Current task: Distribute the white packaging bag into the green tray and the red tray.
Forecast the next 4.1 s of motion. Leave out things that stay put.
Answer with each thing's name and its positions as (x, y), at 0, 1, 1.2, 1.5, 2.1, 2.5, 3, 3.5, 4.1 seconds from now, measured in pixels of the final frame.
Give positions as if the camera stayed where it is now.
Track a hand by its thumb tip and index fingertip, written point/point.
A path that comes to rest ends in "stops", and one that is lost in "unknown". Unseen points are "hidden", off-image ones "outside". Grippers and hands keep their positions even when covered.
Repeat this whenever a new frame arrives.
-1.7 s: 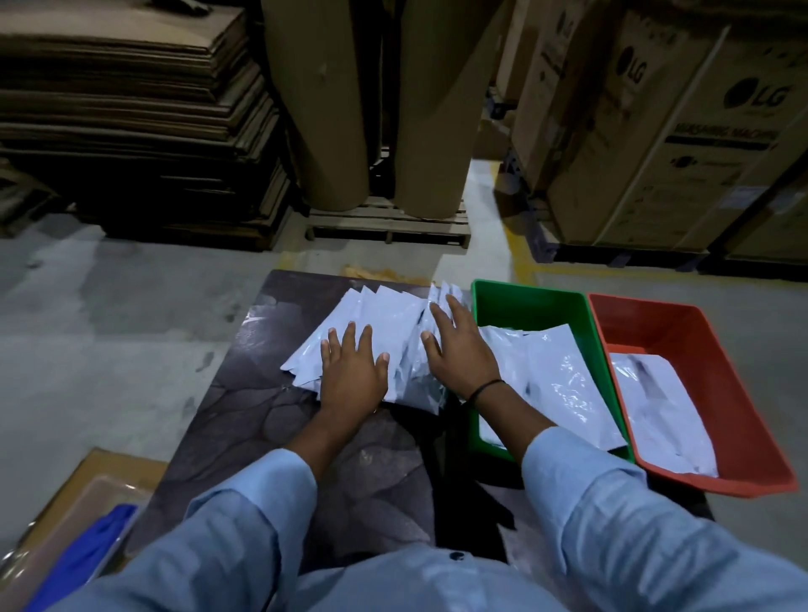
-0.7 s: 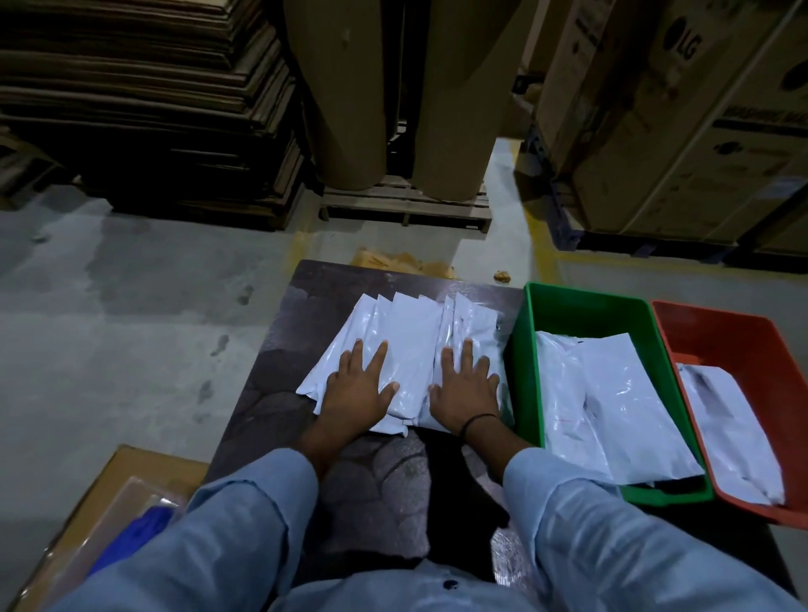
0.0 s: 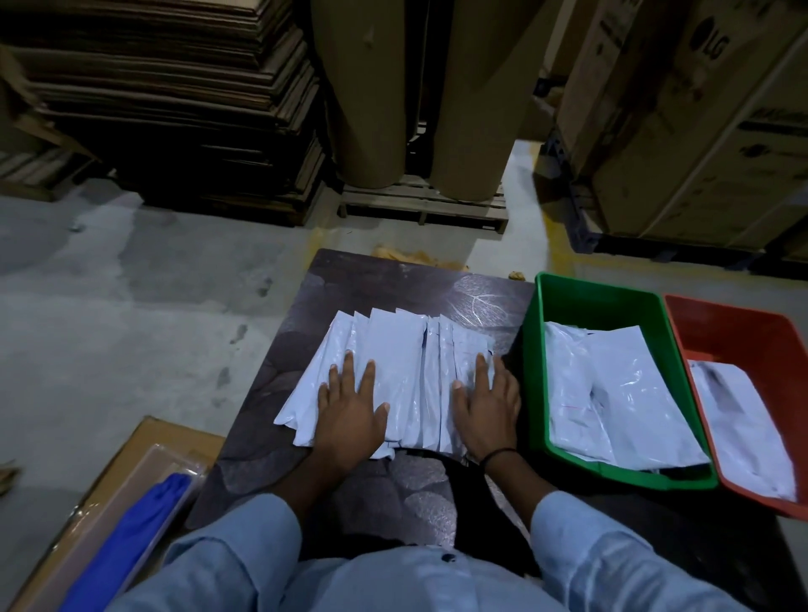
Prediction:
white packaging bag: (476, 385) (468, 403) (466, 405) (461, 409) (463, 424) (467, 419) (497, 327) (665, 370) (749, 414)
white packaging bag: (389, 372) (389, 376) (382, 374) (373, 373) (368, 382) (367, 376) (416, 316) (562, 333) (686, 366)
left hand: (387, 403)/(371, 362) (409, 400)/(397, 349) (402, 398)/(387, 345) (395, 394)/(376, 342) (389, 409)/(371, 357) (391, 399)/(373, 348) (450, 342)/(429, 291) (607, 364)/(591, 305) (759, 401)/(734, 342)
right hand: (458, 384)/(480, 361) (444, 400)/(461, 363) (439, 400)/(456, 359) (433, 402)/(457, 359) (439, 424)/(459, 371) (440, 411)/(461, 356) (488, 320)/(504, 278) (666, 353)/(684, 317) (766, 404)/(776, 375)

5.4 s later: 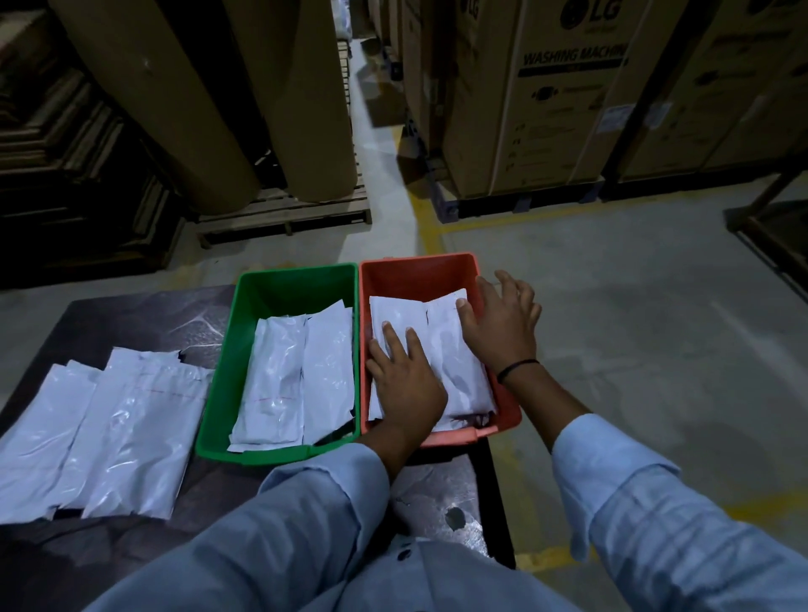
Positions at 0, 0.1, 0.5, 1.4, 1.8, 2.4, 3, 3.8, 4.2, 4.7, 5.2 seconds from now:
white packaging bag: (154, 439) (154, 439) (154, 439) (154, 439) (154, 439) (154, 439) (164, 433) (196, 440) (195, 445) (145, 410) (192, 343)
white packaging bag: (114, 427) (114, 427) (114, 427) (114, 427) (114, 427) (114, 427) (114, 427) (130, 431) (119, 424) (59, 393) (124, 347)
left hand: (431, 377)/(406, 336) (433, 375)/(405, 338) (436, 374)/(406, 339) (395, 353)/(385, 319) (232, 366)/(224, 332) (57, 434)/(54, 401) (67, 447)/(68, 412) (152, 463)/(132, 407) (120, 458)/(120, 413) (42, 423)/(54, 381) (120, 373)/(121, 329)
right hand: (466, 304)/(481, 284) (465, 307)/(480, 288) (456, 333)/(459, 305) (411, 344)/(411, 311) (289, 340)/(286, 303) (129, 393)/(145, 359) (130, 432)/(172, 386) (178, 440)/(196, 405) (177, 446)/(198, 407) (137, 408)/(151, 373) (198, 340)/(211, 305)

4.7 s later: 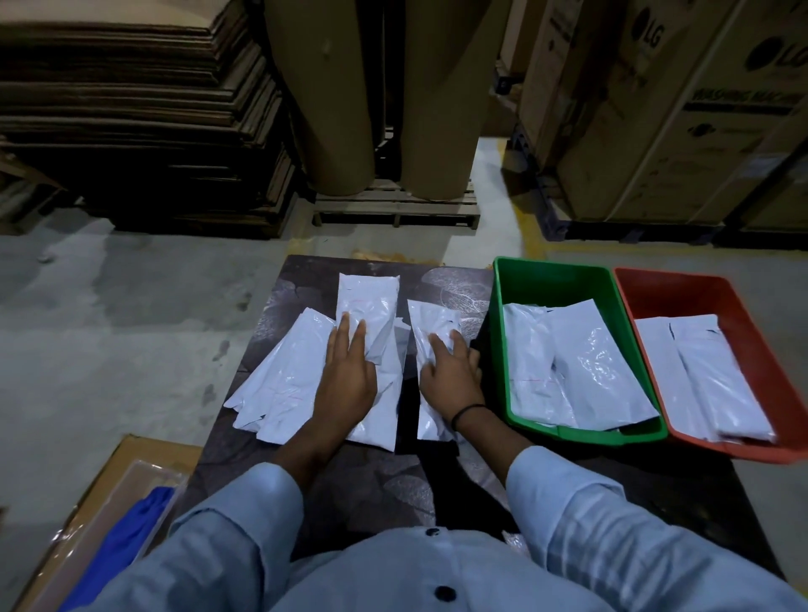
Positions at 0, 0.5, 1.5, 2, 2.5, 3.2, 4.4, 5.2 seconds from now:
white packaging bag: (437, 368) (523, 315) (593, 365) stops
white packaging bag: (367, 338) (455, 308) (538, 354) stops
white packaging bag: (381, 397) (381, 397) (381, 397) (381, 397) (381, 397) (381, 397) (423, 401) (429, 410)
white packaging bag: (299, 376) (299, 376) (299, 376) (299, 376) (299, 376) (299, 376) (344, 398) (343, 391)
left hand: (362, 363)/(361, 326) (452, 330)/(454, 290) (561, 371)/(544, 330) (564, 368)/(539, 332) (519, 332)/(494, 303) (349, 347)/(329, 324) (380, 419)/(342, 376) (360, 404)/(348, 359)
right hand: (428, 365)/(432, 336) (523, 313)/(528, 284) (572, 355)/(578, 329) (574, 351)/(582, 326) (553, 328)/(562, 303) (412, 331)/(422, 303) (408, 406)/(420, 376) (423, 400)/(423, 366)

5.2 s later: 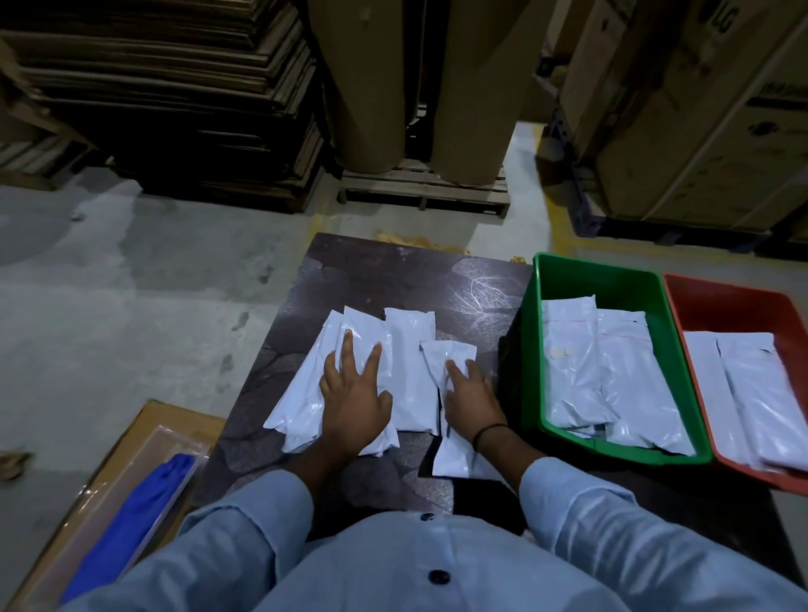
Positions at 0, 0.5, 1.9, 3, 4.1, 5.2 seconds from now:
white packaging bag: (454, 406) (456, 330) (764, 395) (759, 394) (766, 394) (766, 394)
white packaging bag: (367, 379) (382, 340) (739, 381) (735, 394) (716, 395) (716, 395)
white packaging bag: (322, 379) (322, 379) (322, 379) (322, 379) (322, 379) (352, 383)
left hand: (384, 394)/(376, 347) (402, 353)/(395, 305) (759, 391)/(744, 336) (781, 404)/(733, 355) (658, 345)/(640, 310) (370, 378)/(351, 344)
right hand: (449, 395)/(450, 360) (460, 312)/(464, 280) (795, 378)/(798, 345) (799, 378)/(796, 335) (716, 353)/(712, 315) (428, 356)/(423, 325)

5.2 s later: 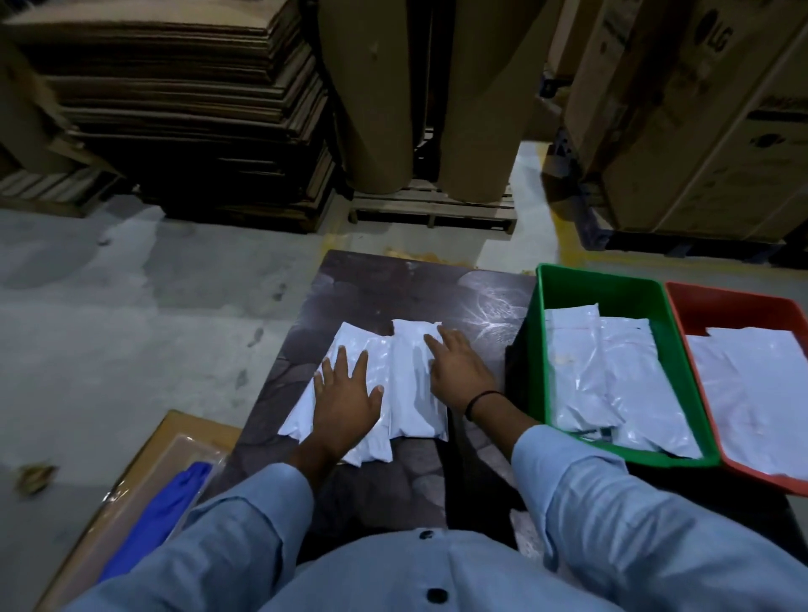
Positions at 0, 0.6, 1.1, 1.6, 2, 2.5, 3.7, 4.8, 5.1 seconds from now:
white packaging bag: (418, 379) (437, 412) (437, 412) (450, 355) (530, 319) (653, 366) (643, 375) stops
white packaging bag: (362, 391) (365, 405) (366, 405) (370, 369) (455, 326) (576, 345) (580, 363) stops
left hand: (379, 385)/(362, 353) (390, 427)/(369, 386) (381, 439)/(375, 394) (380, 377)/(379, 340) (466, 332)/(466, 293) (591, 345)/(589, 303) (607, 367)/(588, 333) (414, 336)/(398, 313) (362, 375)/(342, 348)
right hand: (435, 363)/(430, 334) (429, 410)/(444, 396) (426, 432)/(430, 387) (442, 363)/(449, 323) (520, 325)/(536, 285) (647, 363)/(665, 325) (635, 371)/(641, 337) (469, 324)/(471, 295) (411, 348)/(410, 319)

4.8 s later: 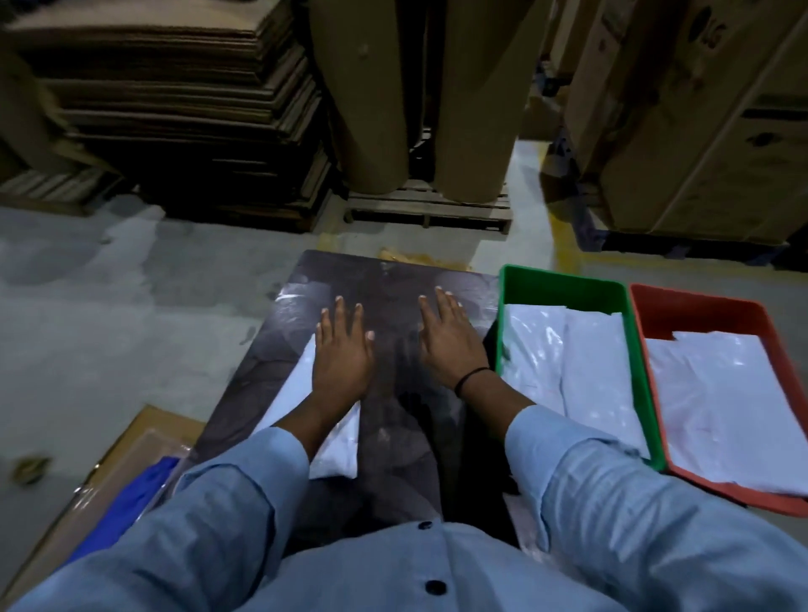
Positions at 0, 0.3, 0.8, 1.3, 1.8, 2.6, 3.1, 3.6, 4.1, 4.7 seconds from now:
white packaging bag: (326, 410) (326, 410) (313, 397) (350, 387) (345, 386) (457, 288) (715, 345) (805, 411) (791, 408) outside
white packaging bag: hidden hidden (269, 415) (294, 398) (301, 405) (402, 307) (623, 327) (726, 372) (711, 396) (717, 399)
left hand: (368, 336)/(356, 313) (320, 374)/(303, 347) (314, 406)/(299, 390) (319, 412)/(297, 389) (309, 433)/(301, 397) (408, 320)/(401, 289) (632, 348)/(620, 308) (734, 386)/(700, 343) (733, 426)/(713, 386) (684, 423)/(665, 386)
right hand: (422, 325)/(427, 295) (367, 348)/(368, 319) (324, 420)/(336, 384) (375, 402)/(378, 372) (343, 419)/(348, 375) (461, 311)/(468, 269) (699, 368)/(717, 325) (770, 409)/(780, 375) (755, 422)/(757, 383) (716, 434)/(713, 406)

